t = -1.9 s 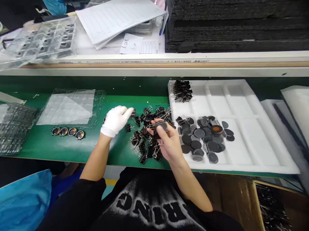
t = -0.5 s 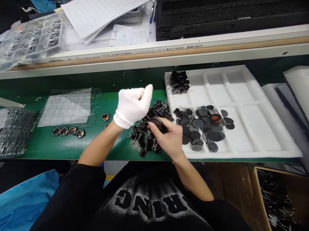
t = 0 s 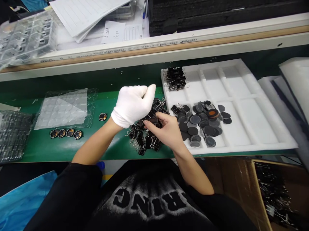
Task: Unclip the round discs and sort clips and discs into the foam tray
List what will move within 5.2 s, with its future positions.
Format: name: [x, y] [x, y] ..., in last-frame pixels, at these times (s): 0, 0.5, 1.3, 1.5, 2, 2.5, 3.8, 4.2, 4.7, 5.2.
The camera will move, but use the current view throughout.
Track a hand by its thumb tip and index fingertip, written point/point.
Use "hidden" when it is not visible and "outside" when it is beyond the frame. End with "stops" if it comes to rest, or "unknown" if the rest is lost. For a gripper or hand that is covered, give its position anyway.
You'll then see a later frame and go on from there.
dark grey round disc: [152, 119] [156, 117] [174, 110] [182, 100] [177, 85] hidden hidden hidden hidden hidden
black binder clip: [150, 117] [153, 115] [168, 112] [178, 101] [175, 85] hidden hidden hidden hidden hidden
black binder clip: hidden [162, 121] [179, 110] [187, 100] [181, 86] hidden hidden hidden hidden hidden
dark grey round disc: hidden hidden hidden hidden [200, 105] [202, 106] [147, 124] [153, 122] [144, 121] [156, 135]
round watch case: [111, 113] [111, 113] [111, 113] [111, 113] [111, 113] [111, 113] hidden [131, 112] [135, 117] hidden
left hand: [155, 87]/[145, 106] [162, 83]/[149, 100] [170, 107]/[165, 112] [174, 98]/[172, 100] [175, 91]/[168, 89] [123, 93]/[123, 92] [131, 117]/[128, 113] [130, 115]/[135, 109] [138, 111]/[136, 96] [148, 139]/[132, 135]
right hand: [145, 122]/[151, 128] [147, 118]/[157, 124] [181, 107]/[171, 100] [201, 104]/[208, 88] [203, 110]/[203, 104] [197, 106]/[200, 100] [146, 123]/[145, 119] [154, 119]/[153, 117] [140, 125]/[137, 122] [155, 136]/[151, 136]

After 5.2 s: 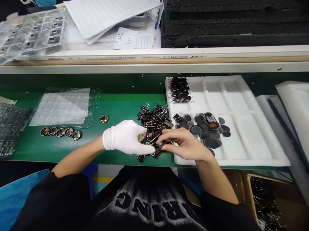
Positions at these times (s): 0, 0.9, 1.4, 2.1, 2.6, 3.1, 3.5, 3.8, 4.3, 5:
dark grey round disc: [160, 145] [165, 123] [164, 125] [152, 134] [155, 140] [162, 137] [162, 140] [163, 139] [187, 104] [179, 105]
black binder clip: [154, 147] [159, 127] [158, 130] hidden hidden hidden [170, 139] [171, 138] [194, 104] [187, 105]
black binder clip: [126, 127] [126, 127] [128, 125] [133, 122] [147, 135] [155, 136] [155, 144] [157, 141] [183, 105] [178, 106]
left hand: [151, 147]/[135, 142] [151, 134]/[145, 141] [149, 136]/[144, 139] [130, 119]/[132, 116] [146, 134]/[136, 138] [146, 139]/[134, 141] [148, 148]/[135, 151] [151, 143]/[144, 145] [181, 108]/[171, 109] [175, 104]/[169, 101]
right hand: [159, 146]/[155, 145] [166, 122]/[166, 119] [165, 126]/[167, 121] [151, 135]/[152, 129] [153, 142]/[152, 137] [161, 138]/[158, 133] [161, 143]/[157, 138] [163, 140]/[159, 137] [197, 133]/[198, 127] [194, 130]/[195, 124]

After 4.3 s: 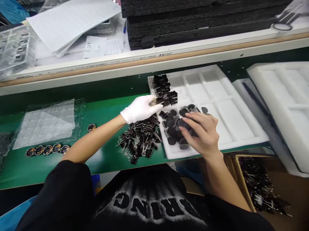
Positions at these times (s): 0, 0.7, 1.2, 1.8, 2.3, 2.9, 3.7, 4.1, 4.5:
dark grey round disc: [182, 123] [181, 122] [172, 128] [138, 137] [134, 133] [139, 131] [134, 133] [143, 135] [148, 143]
round watch case: [92, 128] [92, 128] [92, 129] [105, 130] [116, 123] [139, 133] hidden hidden hidden
black binder clip: hidden hidden hidden hidden hidden hidden [130, 119] [139, 128] [143, 143]
left hand: [161, 105]/[154, 108] [158, 102]/[153, 100] [93, 130]/[88, 123] [110, 130]/[106, 127] [115, 122]/[117, 120] [125, 117]/[131, 112] [127, 123]/[126, 128] [134, 131]/[131, 132] [146, 148]/[127, 140]
right hand: [180, 127]/[179, 121] [181, 123]/[181, 118] [170, 131]/[170, 124] [137, 136]/[135, 130] [131, 134]/[131, 128] [139, 133]/[139, 130] [134, 135]/[134, 131] [142, 138]/[140, 135] [148, 144]/[144, 143]

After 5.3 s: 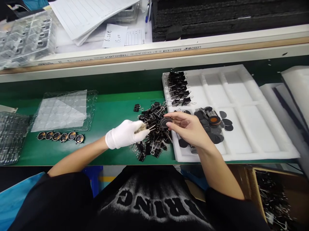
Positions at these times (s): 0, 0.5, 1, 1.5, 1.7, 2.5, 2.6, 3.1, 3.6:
dark grey round disc: [166, 122] [156, 127] [164, 109] [152, 100] [140, 99] [130, 109] [130, 109] stops
black binder clip: [159, 126] [153, 130] [165, 116] [155, 104] [149, 105] [135, 107] [135, 107] [133, 109] [133, 110]
black binder clip: [137, 107] [137, 107] [137, 106] [123, 111] [123, 110] [125, 112] stops
left hand: [148, 131]/[141, 135] [147, 136]/[141, 137] [140, 109]/[139, 107] [121, 101]/[116, 112] [114, 85]/[115, 92] [117, 92]/[117, 96] [117, 92]/[118, 96] [117, 92]/[119, 97] [118, 91]/[120, 97]
right hand: [165, 124]/[162, 116] [157, 129]/[153, 125] [165, 104]/[163, 107] [143, 96]/[145, 96] [138, 106]/[135, 98] [133, 114]/[127, 103] [132, 115]/[126, 103] [130, 116]/[126, 106] [132, 114]/[127, 115]

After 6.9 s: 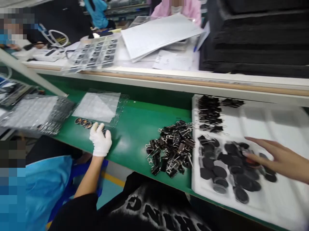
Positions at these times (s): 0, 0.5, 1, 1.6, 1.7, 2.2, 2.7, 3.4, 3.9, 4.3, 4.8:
orange round disc: [251, 160] [251, 160] [251, 160] [251, 160] [251, 160] [262, 160] [220, 149] [193, 145] [185, 137] [179, 135] [180, 137]
round watch case: [105, 133] [105, 133] [110, 139] [138, 135] [142, 132] [147, 129] [147, 129] [169, 129] [176, 130] [179, 132] [180, 134]
round watch case: [100, 128] [100, 128] [109, 131] [132, 129] [136, 126] hidden hidden [139, 123] stops
round watch case: [94, 127] [94, 127] [101, 138] [131, 143] [134, 138] hidden hidden hidden [136, 132] stops
round watch case: [88, 124] [88, 124] [102, 129] [125, 132] hidden hidden hidden [132, 125] stops
round watch case: [78, 121] [79, 122] hidden hidden hidden hidden [122, 126] stops
left hand: [106, 130]/[103, 124] [76, 121]/[80, 118] [96, 132]/[98, 125] [136, 142]/[129, 129] [139, 138]/[133, 126] [149, 134]/[145, 128] [149, 135]/[149, 126] [168, 131]/[172, 121] [172, 133]/[180, 126] [174, 137]/[181, 127] [179, 138]/[181, 133]

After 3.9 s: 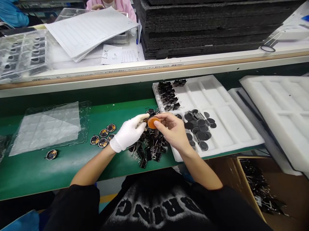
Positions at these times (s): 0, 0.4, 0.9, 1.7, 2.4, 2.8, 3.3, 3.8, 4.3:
orange round disc: [154, 122] [150, 124] [151, 125] [144, 123] [124, 118] [124, 117] [126, 117] [129, 115] [129, 115]
black binder clip: hidden hidden hidden [158, 121] [140, 109] [133, 112] [134, 114] stops
left hand: [145, 124]/[149, 115] [147, 127]/[151, 116] [151, 126]/[152, 121] [143, 120]/[141, 120] [125, 115]/[121, 115] [128, 120]/[121, 117] [128, 120]/[122, 118] [131, 119]/[125, 116] [132, 118]/[126, 115]
right hand: [153, 121]/[153, 118] [148, 124]/[150, 116] [151, 129]/[152, 121] [160, 124]/[155, 120] [142, 105]/[144, 107] [131, 107]/[135, 106] [125, 100]/[126, 100] stops

